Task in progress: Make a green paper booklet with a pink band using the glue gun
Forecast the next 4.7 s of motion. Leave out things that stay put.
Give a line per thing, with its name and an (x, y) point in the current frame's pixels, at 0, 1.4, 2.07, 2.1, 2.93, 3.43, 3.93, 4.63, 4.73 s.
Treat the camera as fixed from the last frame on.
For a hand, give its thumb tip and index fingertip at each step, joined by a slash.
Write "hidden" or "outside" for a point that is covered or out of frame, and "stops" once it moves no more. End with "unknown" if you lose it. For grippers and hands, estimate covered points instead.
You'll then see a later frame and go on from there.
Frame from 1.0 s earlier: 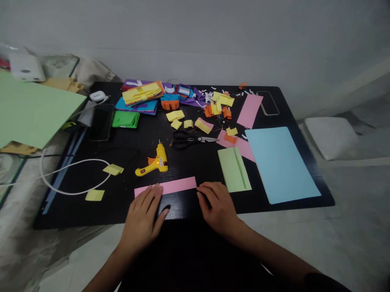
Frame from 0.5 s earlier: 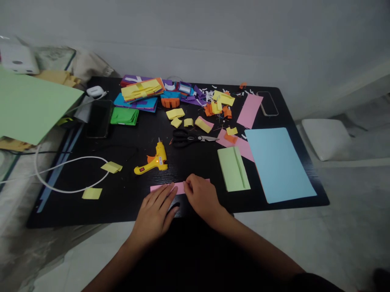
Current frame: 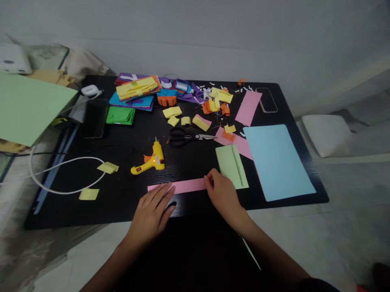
folded light green paper: (232, 165) (230, 162) (213, 164) (213, 164) (212, 163) (214, 163) (222, 167) stops
long translucent glue stick: (54, 162) (54, 162) (54, 162) (54, 162) (52, 164) (77, 175) (135, 198) (211, 208) (210, 209)
left hand: (171, 204)/(175, 188) (140, 173)/(137, 171) (140, 170)/(142, 157) (138, 169)/(139, 157) (51, 189)/(52, 193) unknown
right hand: (207, 177)/(208, 182) (220, 174)/(218, 169) (224, 164)/(216, 155) (224, 164)/(216, 155) (219, 166)/(215, 166) (220, 168)/(215, 169) (195, 202)/(187, 188) (185, 184)/(183, 192) (183, 184)/(181, 192)

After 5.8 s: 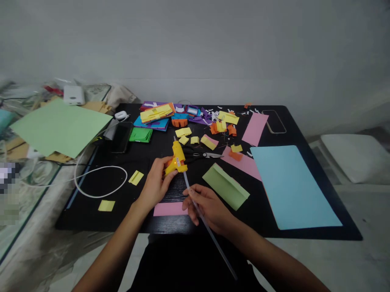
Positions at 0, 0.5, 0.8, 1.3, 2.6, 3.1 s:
yellow glue gun: (177, 158) (169, 143) (181, 166) (178, 177) (184, 173) (176, 175)
folded light green paper: (226, 186) (228, 180) (220, 180) (218, 184) stops
long translucent glue stick: (207, 226) (98, 153) (118, 165) (123, 182) (136, 179) (132, 178)
left hand: (175, 171)/(173, 159) (173, 150)/(175, 154) (185, 172)/(179, 180) (182, 182)/(178, 184) (187, 179)/(181, 184) (180, 180)/(178, 184)
right hand: (188, 187)/(186, 195) (207, 182)/(201, 175) (220, 179)/(217, 168) (213, 179)/(205, 176) (212, 171)/(205, 171) (212, 176)/(203, 173)

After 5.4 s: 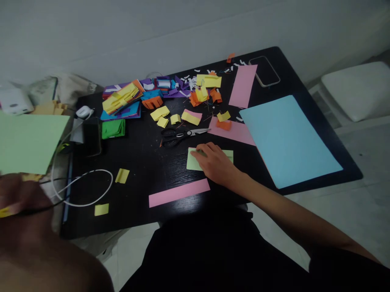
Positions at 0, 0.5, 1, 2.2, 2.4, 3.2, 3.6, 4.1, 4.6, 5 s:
yellow glue gun: hidden hidden (32, 163) (190, 175) (192, 174) (194, 172) (191, 175) (168, 179) (152, 173) (159, 153)
folded light green paper: (207, 159) (207, 159) (207, 159) (188, 162) stops
long translucent glue stick: hidden hidden hidden (134, 238) (138, 236) (141, 235) (153, 239) (123, 239) (104, 237) (136, 231)
right hand: (202, 157)/(192, 153) (203, 159)/(191, 152) (202, 161)/(190, 152) (212, 158)/(204, 154) (212, 156)/(204, 154) (213, 156)/(205, 155) (217, 160)/(205, 157) (208, 166)/(202, 159) (208, 168)/(203, 159) (208, 170)/(197, 157)

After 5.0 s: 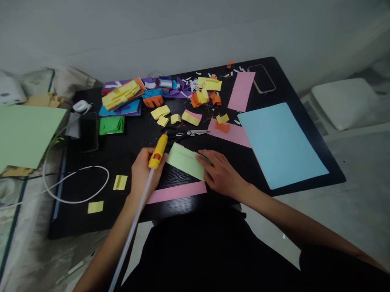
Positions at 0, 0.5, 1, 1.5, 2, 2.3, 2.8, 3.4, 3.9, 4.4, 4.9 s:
yellow glue gun: (158, 152) (172, 141) (172, 141) (172, 140) (172, 141) (172, 141) (161, 135) (153, 163) (166, 167) (168, 167) (172, 167)
long translucent glue stick: (132, 229) (149, 219) (148, 220) (149, 221) (149, 222) (151, 223) (133, 222) (72, 223) (87, 246) (92, 244) (116, 245)
left hand: (165, 155)/(158, 154) (174, 146)/(168, 145) (174, 146)/(168, 145) (174, 146)/(168, 144) (173, 146)/(168, 144) (174, 146)/(169, 144) (168, 141)/(160, 141) (157, 168)/(152, 172) (169, 172)/(167, 170) stops
right hand: (205, 170)/(195, 156) (193, 184)/(189, 163) (201, 187)/(193, 168) (206, 190)/(198, 170) (182, 174)/(177, 152) (192, 185)/(186, 158) (199, 170)/(193, 158) (191, 155)/(186, 153) stops

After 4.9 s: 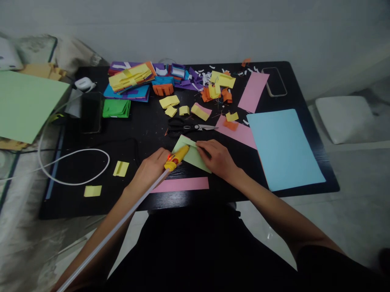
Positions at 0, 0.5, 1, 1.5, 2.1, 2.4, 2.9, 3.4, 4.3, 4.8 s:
yellow glue gun: (176, 159) (180, 162) (193, 168) (191, 166) (171, 161) (161, 152) (184, 132) (178, 129) (174, 128) (171, 128)
long translucent glue stick: (115, 230) (130, 232) (144, 234) (142, 232) (128, 227) (121, 224) (155, 211) (148, 210) (137, 207) (129, 203)
left hand: (176, 162)/(171, 162) (176, 166)/(177, 161) (184, 171)/(189, 167) (182, 168)/(184, 168) (168, 166)/(170, 160) (164, 156)/(163, 152) (187, 139)/(180, 136) (181, 137)/(175, 135) (180, 136)/(173, 134) (179, 136)/(171, 135)
right hand: (198, 148)/(192, 146) (210, 155)/(204, 147) (213, 156)/(207, 151) (213, 157)/(207, 152) (211, 159)/(200, 152) (207, 160)/(195, 149) (200, 162)/(193, 151) (209, 167)/(201, 156) (207, 162)/(200, 153) (196, 149)/(193, 147)

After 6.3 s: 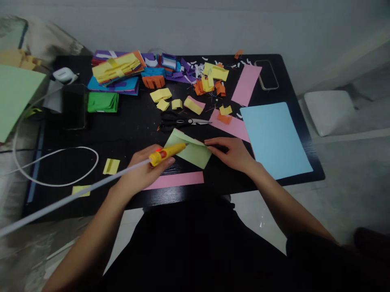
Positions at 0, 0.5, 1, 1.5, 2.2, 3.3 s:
yellow glue gun: (166, 153) (191, 160) (192, 160) (189, 159) (163, 152) (173, 123)
long translucent glue stick: (78, 196) (99, 217) (106, 217) (108, 217) (105, 217) (148, 203)
left hand: (172, 157)/(167, 160) (194, 167)/(186, 167) (194, 166)/(187, 166) (192, 165)/(183, 167) (168, 157)/(163, 156) (177, 132)/(169, 127)
right hand: (208, 147)/(202, 144) (211, 148)/(204, 146) (212, 148)/(204, 146) (212, 149)/(204, 146) (212, 150)/(203, 147) (199, 155)/(191, 146)

